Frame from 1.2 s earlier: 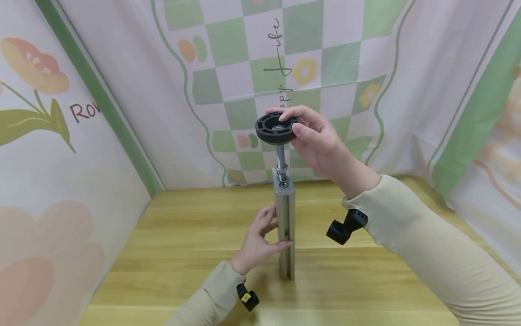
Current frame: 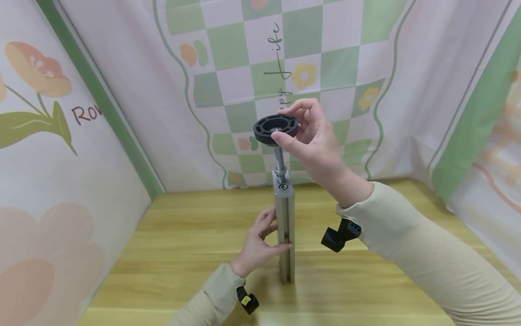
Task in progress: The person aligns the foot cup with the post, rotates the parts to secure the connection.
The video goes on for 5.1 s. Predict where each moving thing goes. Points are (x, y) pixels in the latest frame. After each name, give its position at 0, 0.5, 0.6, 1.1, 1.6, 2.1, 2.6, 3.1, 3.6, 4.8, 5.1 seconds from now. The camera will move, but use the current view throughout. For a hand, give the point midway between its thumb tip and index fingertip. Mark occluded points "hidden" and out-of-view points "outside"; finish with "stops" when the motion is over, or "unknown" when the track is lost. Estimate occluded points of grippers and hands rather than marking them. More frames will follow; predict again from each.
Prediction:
right hand: (293, 126) (289, 128) (288, 128) (298, 105) (290, 112) (290, 120) (293, 122) (296, 126) (296, 127) (289, 138) (291, 130)

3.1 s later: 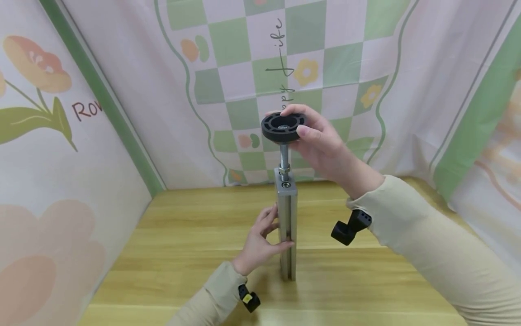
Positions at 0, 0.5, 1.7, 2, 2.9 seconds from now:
right hand: (300, 123) (300, 124) (292, 135) (295, 127) (296, 116)

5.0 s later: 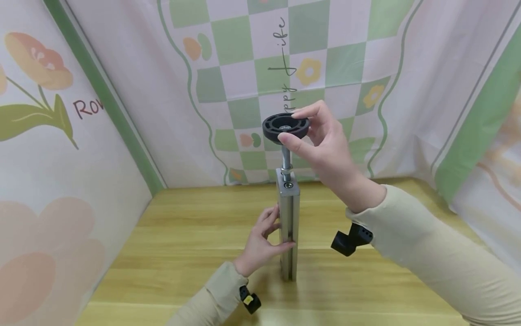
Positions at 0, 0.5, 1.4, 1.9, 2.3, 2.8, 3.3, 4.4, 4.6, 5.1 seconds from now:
right hand: (299, 129) (296, 131) (302, 109) (298, 116) (297, 118) (298, 121) (299, 124) (293, 131) (293, 130) (298, 119)

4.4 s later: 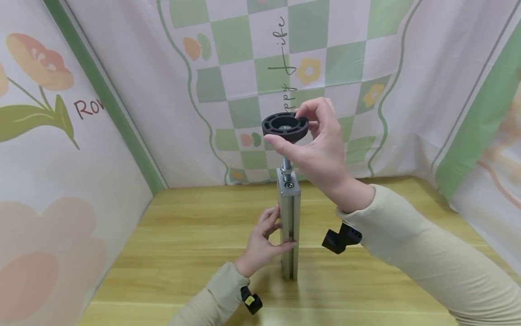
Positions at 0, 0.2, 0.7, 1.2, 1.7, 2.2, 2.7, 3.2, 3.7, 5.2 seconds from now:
right hand: (293, 131) (293, 130) (297, 119) (300, 108) (298, 115) (300, 120) (297, 124) (294, 125) (305, 112) (300, 116)

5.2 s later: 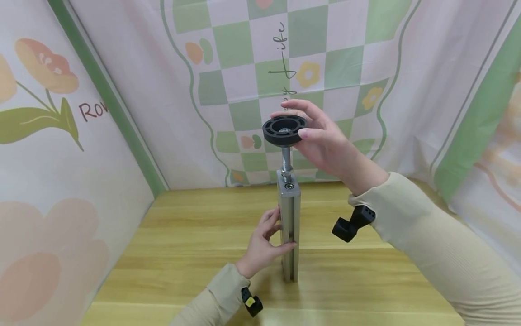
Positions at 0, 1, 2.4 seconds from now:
right hand: (299, 119) (294, 130) (296, 116)

